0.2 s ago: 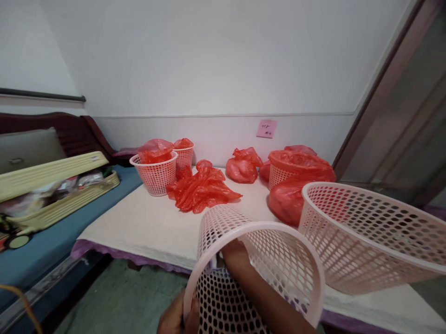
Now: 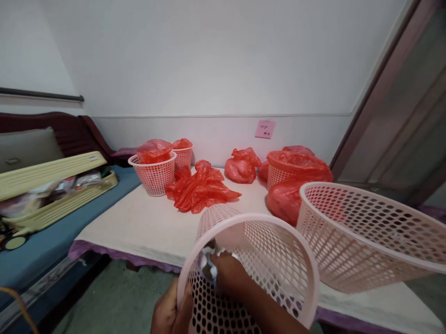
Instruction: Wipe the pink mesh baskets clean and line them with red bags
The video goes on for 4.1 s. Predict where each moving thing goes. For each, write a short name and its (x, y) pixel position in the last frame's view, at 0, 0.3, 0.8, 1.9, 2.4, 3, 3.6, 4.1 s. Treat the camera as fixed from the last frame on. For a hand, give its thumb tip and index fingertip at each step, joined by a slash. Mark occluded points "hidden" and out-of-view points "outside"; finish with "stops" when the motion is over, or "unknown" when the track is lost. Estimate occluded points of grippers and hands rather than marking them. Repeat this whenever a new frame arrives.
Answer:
small pink mesh basket: hidden (242, 267) (245, 266) (245, 263) (251, 268) (243, 255) (237, 243) (231, 257)
striped cleaning cloth: (210, 263) (210, 302) (207, 293) (211, 250) (215, 277) (215, 295) (210, 268) (218, 265)
right hand: (220, 276)/(215, 265) (224, 328)/(218, 324) (215, 308)/(208, 294) (218, 255)/(212, 248) (228, 285)/(221, 284) (226, 309)/(219, 299) (202, 289)/(199, 270) (239, 271)/(228, 264)

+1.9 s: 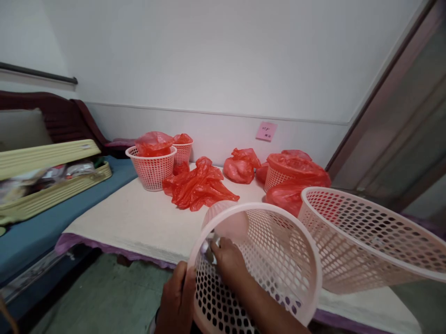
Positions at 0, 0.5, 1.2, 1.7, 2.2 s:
small pink mesh basket: (251, 264) (257, 269) (251, 256) (243, 244) (238, 258)
striped cleaning cloth: (210, 249) (215, 276) (215, 294) (214, 268) (218, 264)
left hand: (194, 269)/(195, 287) (194, 263)/(194, 279) (209, 234)/(200, 251) (202, 249)/(195, 267) (188, 250)/(186, 270)
right hand: (218, 254)/(212, 247) (228, 285)/(221, 283) (226, 308)/(219, 298) (205, 290)/(203, 271) (240, 271)/(229, 263)

